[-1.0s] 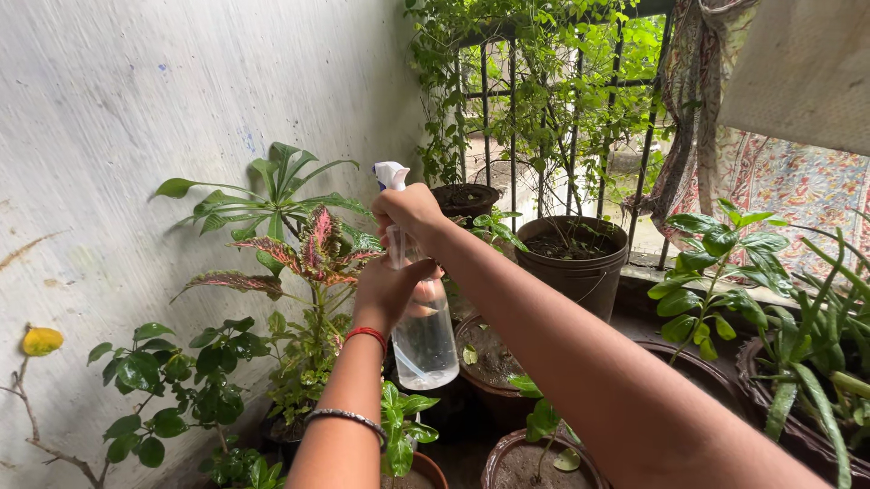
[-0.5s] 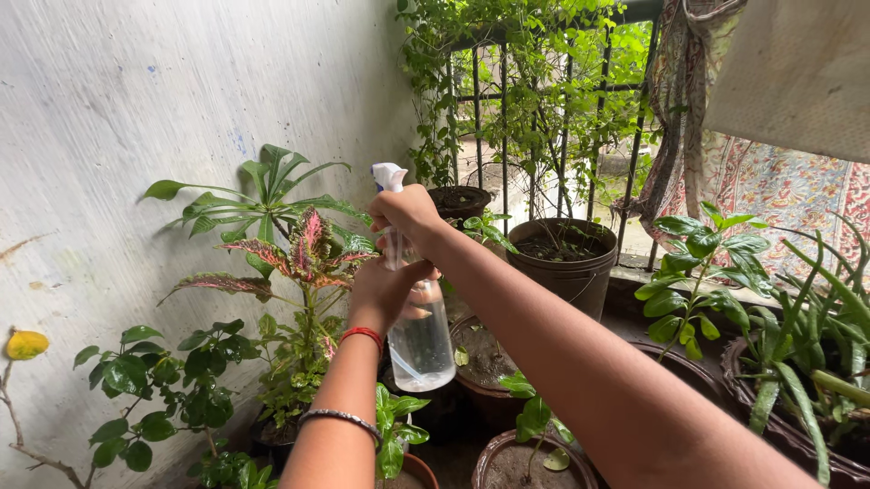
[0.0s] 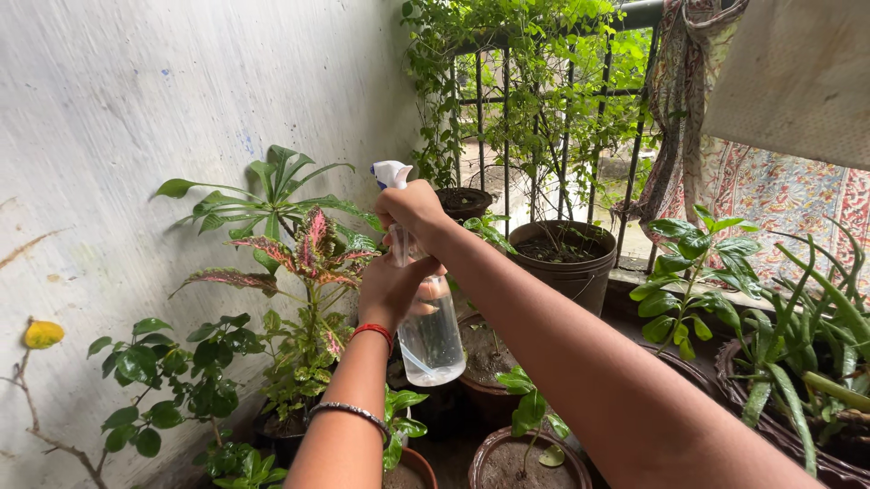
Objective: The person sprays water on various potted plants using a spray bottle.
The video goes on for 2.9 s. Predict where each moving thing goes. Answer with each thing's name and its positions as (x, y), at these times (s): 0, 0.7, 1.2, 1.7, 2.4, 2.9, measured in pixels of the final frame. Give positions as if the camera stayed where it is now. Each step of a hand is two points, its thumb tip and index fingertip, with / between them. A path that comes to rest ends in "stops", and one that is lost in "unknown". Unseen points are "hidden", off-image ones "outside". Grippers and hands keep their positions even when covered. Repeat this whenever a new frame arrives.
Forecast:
clear spray bottle with white nozzle: (420, 289) (390, 293) (372, 289) (405, 286) (473, 314) (476, 329)
left hand: (438, 261)/(433, 260) (413, 273)/(404, 271) (395, 270)/(385, 277) (432, 269)/(417, 265) (503, 290)/(492, 289) (502, 309)/(493, 306)
right hand: (386, 216)/(389, 215) (358, 213)/(359, 215) (338, 207)/(335, 206) (374, 204)/(374, 200) (435, 231)/(438, 228) (440, 250)/(444, 247)

